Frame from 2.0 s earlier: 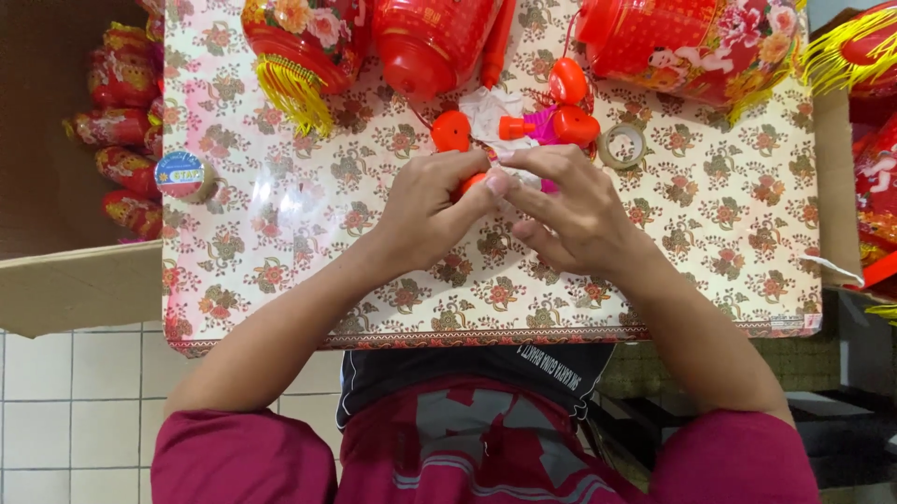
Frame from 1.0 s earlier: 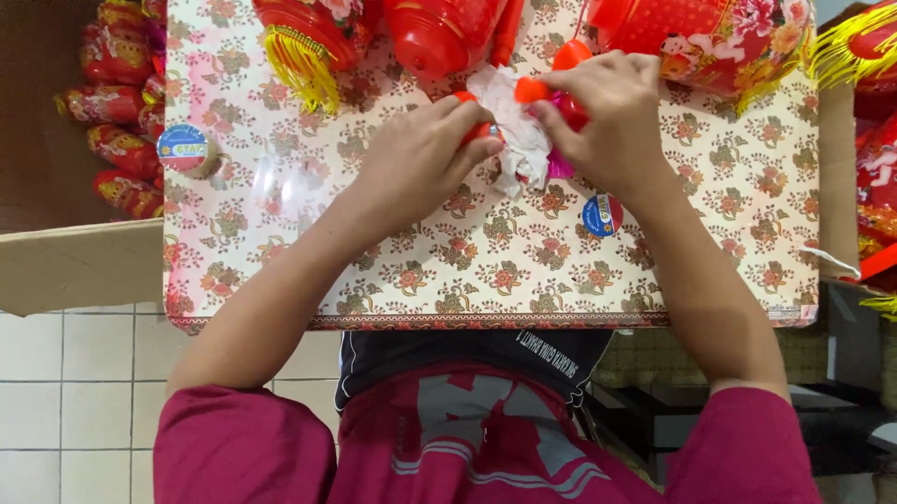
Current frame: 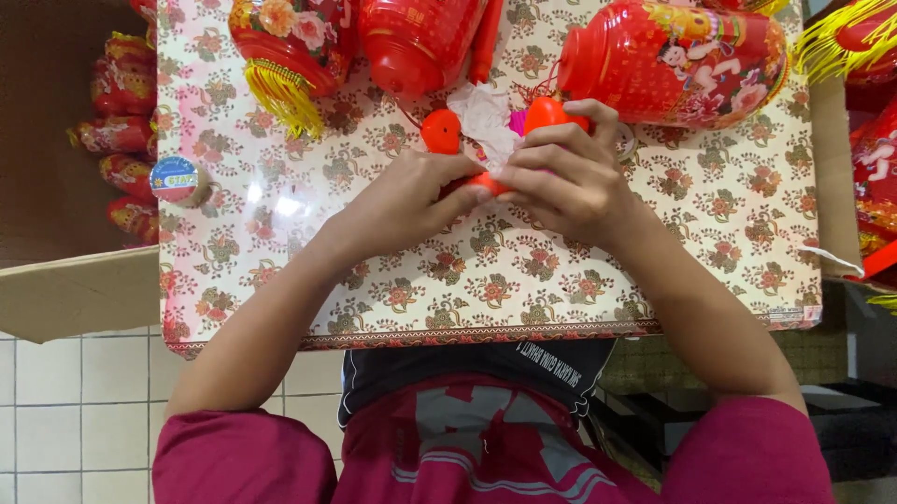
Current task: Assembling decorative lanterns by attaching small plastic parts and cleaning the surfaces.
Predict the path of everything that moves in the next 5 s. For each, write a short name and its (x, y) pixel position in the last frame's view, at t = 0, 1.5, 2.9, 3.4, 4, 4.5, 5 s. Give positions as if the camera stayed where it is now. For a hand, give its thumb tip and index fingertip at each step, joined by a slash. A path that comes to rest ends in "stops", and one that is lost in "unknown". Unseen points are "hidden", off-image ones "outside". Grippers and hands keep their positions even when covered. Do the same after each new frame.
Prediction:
red plastic handle tube: (472, 185) (470, 164) (469, 141) (483, 164) (472, 168) (470, 165) (486, 156)
red handle screw cap: (507, 182) (524, 162) (535, 143) (531, 162) (511, 167) (512, 163) (519, 151)
left hand: (488, 190)/(480, 189) (486, 186)/(476, 148) (467, 148)/(454, 130) (479, 160)/(462, 169) (483, 173)/(479, 158) (496, 180)/(483, 149) (492, 168)/(491, 151)
right hand: (494, 191)/(498, 177) (513, 172)/(520, 146) (529, 154)/(542, 131) (522, 175)/(527, 148) (506, 179)/(511, 161) (507, 175)/(513, 157) (576, 147)/(560, 138)

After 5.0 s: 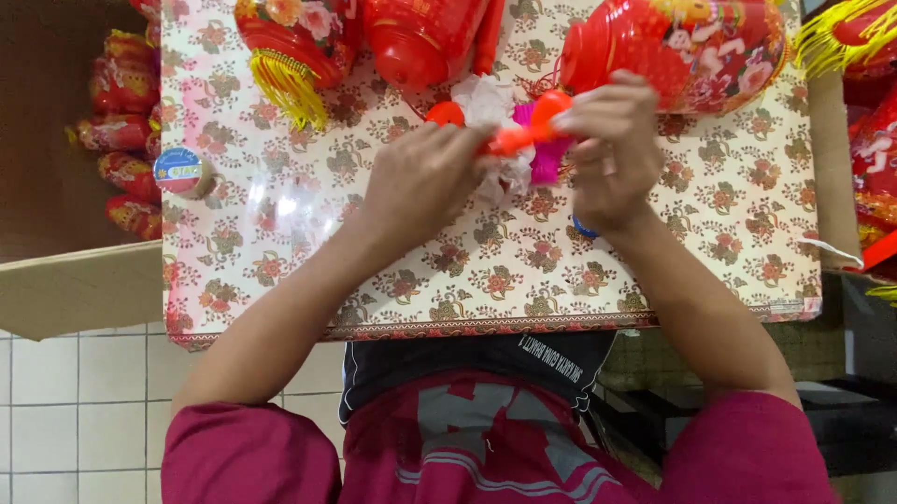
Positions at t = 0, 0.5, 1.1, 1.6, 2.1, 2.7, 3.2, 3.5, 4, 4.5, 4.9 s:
red plastic handle tube: (488, 144) (458, 107) (429, 84) (436, 91) (431, 104) (432, 78) (452, 128) (459, 120) (471, 156) (481, 160) (483, 159)
red handle screw cap: (521, 137) (482, 77) (442, 54) (453, 52) (459, 89) (446, 55) (484, 120) (495, 120) (514, 159) stops
red lantern with yellow tassel: (676, 53) (661, 32) (689, 35) (683, 49) (660, 39) (651, 51) (611, 52) (621, 50) (641, 49) stops
left hand: (493, 157)/(493, 140) (453, 122)/(476, 95) (427, 88)/(453, 100) (424, 109)/(456, 90) (449, 113)/(435, 84) (423, 84)/(448, 97) (471, 144)/(450, 116) (481, 136)/(468, 115) (490, 140)/(491, 148) (502, 171)/(488, 140) (494, 165)/(490, 143)
right hand: (578, 134)/(561, 126) (618, 78)/outside (628, 75)/outside (651, 109)/outside (603, 68)/outside (606, 78)/outside (567, 86)/outside (584, 67)/(649, 0) (501, 163)/(515, 151) (500, 174)/(515, 138) (499, 172)/(512, 133)

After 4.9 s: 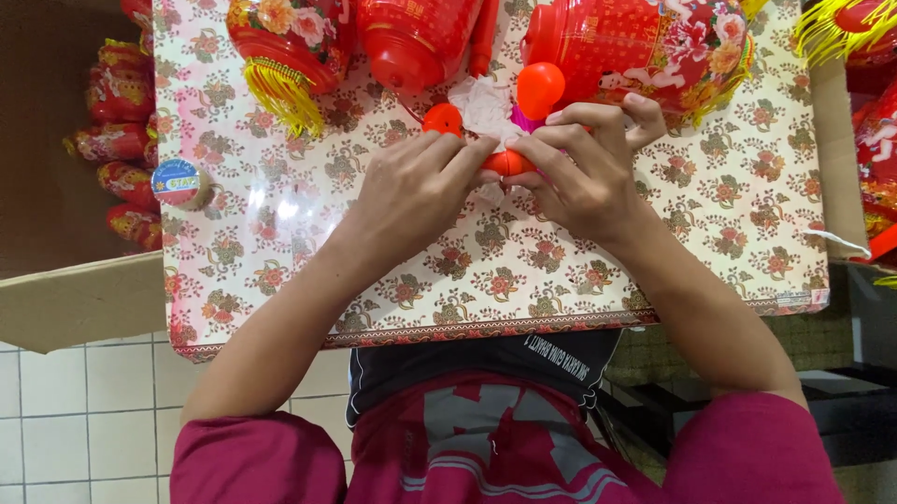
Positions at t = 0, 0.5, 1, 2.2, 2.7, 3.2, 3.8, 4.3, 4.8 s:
red plastic handle tube: (484, 164) (485, 167) (485, 169) (470, 175) (463, 157) (477, 170) (492, 183) (465, 130) (460, 141)
blue battery: hidden hidden hidden hidden (485, 139) (502, 166) (520, 176) (638, 114) hidden
left hand: (495, 170)/(490, 147) (499, 183)/(486, 150) (499, 186)/(487, 161) (506, 195)/(491, 162) (469, 140)/(480, 149) (501, 179)/(485, 166) (506, 191)/(495, 180) (474, 133)/(473, 138) (488, 152)/(471, 131)
right hand: (500, 177)/(512, 137) (500, 179)/(511, 142) (495, 181)/(505, 149) (492, 186)/(500, 155) (505, 152)/(512, 137) (504, 186)/(512, 156) (523, 175)/(524, 163) (623, 115)/(621, 110) (574, 122)/(551, 98)

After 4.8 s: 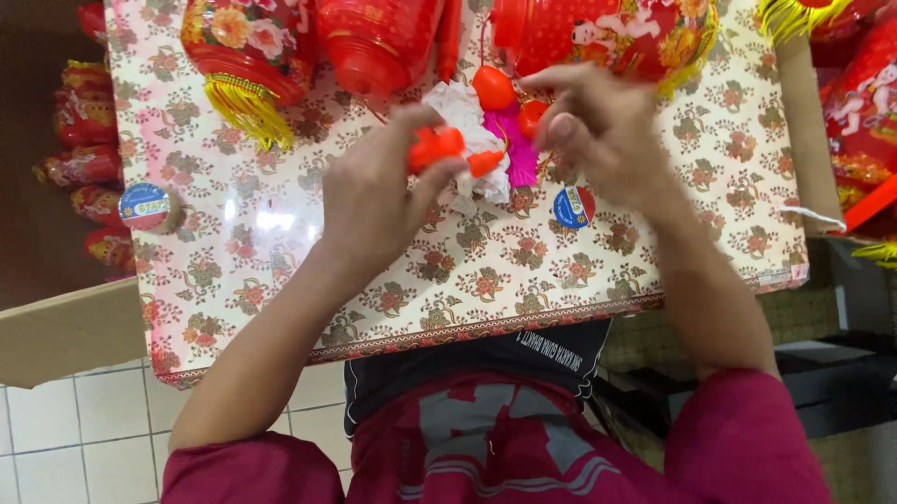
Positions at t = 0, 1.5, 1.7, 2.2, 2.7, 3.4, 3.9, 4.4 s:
red plastic handle tube: (432, 147) (398, 127) (400, 129) (447, 172) (458, 179) (445, 196) (438, 176) (449, 167)
red handle screw cap: (485, 162) (485, 162) (485, 162) (482, 155) (488, 176) (474, 190) (471, 167) (480, 160)
left hand: (461, 156)/(442, 136) (418, 126)/(403, 114) (431, 130)/(412, 119) (454, 189)/(452, 165) (470, 190)/(468, 161) (469, 206)/(464, 195) (460, 173)/(450, 164) (457, 177)/(455, 156)
right hand: (544, 119)/(521, 96) (583, 139)/(576, 119) (564, 115)/(566, 108) (472, 168)/(475, 146) (470, 187)/(477, 164) (470, 206)/(476, 192) (465, 189)/(473, 155) (483, 168)/(488, 144)

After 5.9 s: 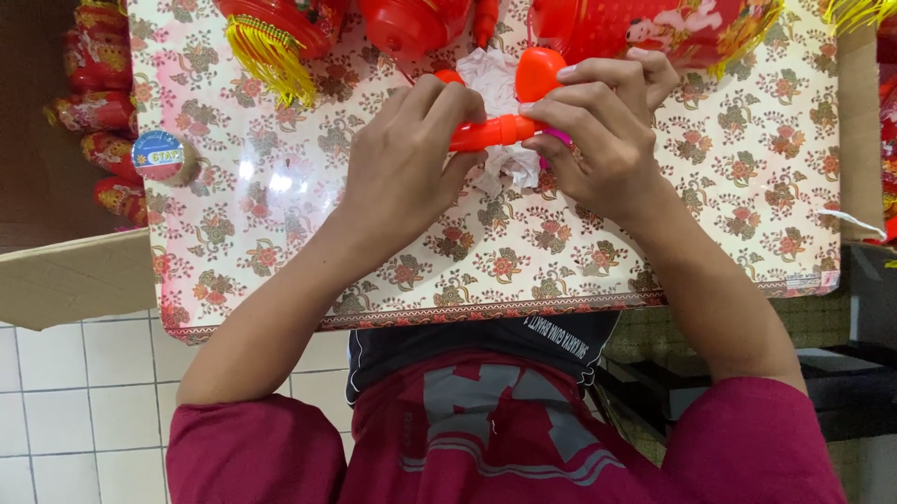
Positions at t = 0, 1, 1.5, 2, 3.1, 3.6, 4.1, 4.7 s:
red plastic handle tube: (469, 136) (482, 145) (473, 110) (420, 90) (346, 42) (377, 78) (385, 69) (409, 72)
red handle screw cap: (516, 129) (525, 139) (504, 101) (418, 43) hidden (351, 28) (368, 29) (405, 30)
red lantern with yellow tassel: (649, 24) (649, 24) (651, 36) (702, 22) (442, 137) (484, 109) (477, 119) (490, 120)
crumpled white tissue: (495, 106) (495, 106) (495, 106) (495, 106) hidden (450, 221) (445, 221) hidden
left hand: (477, 147)/(470, 121) (515, 154)/(491, 131) (483, 123)/(477, 99) (479, 102)/(455, 90) (392, 66)/outside (456, 101)/(410, 37) (450, 115)/(437, 38) (480, 101)/(434, 24)
right hand: (524, 129)/(529, 108) (528, 146)/(533, 125) (641, 71)/outside (630, 5)/outside (551, 130)/(533, 136) (463, 278)/(430, 211) (494, 281)/(460, 204) (464, 232)/(592, 62)

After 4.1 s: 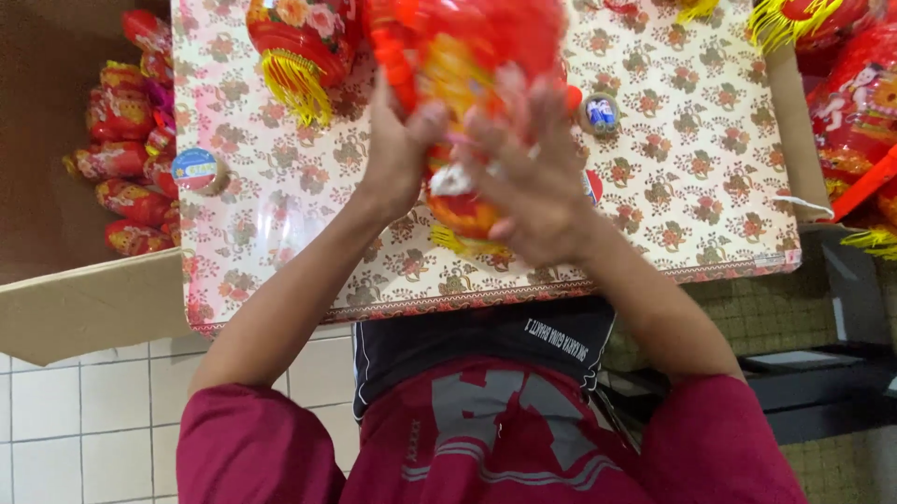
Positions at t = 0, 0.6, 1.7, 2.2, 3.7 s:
red plastic handle tube: (398, 76) (415, 84) (412, 77) (389, 65) (326, 49)
red handle screw cap: (385, 45) (412, 51) (408, 50) (385, 42) (310, 24)
red lantern with yellow tassel: (474, 98) (483, 110) (479, 116) (461, 118) (422, 64)
crumpled white tissue: (453, 178) hidden (463, 132) (482, 118) (506, 72)
left hand: (451, 105)/(437, 55) (474, 100)/(433, 49) (436, 114)/(461, 98) (381, 99)/(474, 82) (354, 46)/(353, 47)
right hand: (495, 225)/(465, 155) (465, 209)/(558, 56) (559, 119)/(512, 65) (521, 203)/(503, 95) (513, 103)/(494, 89)

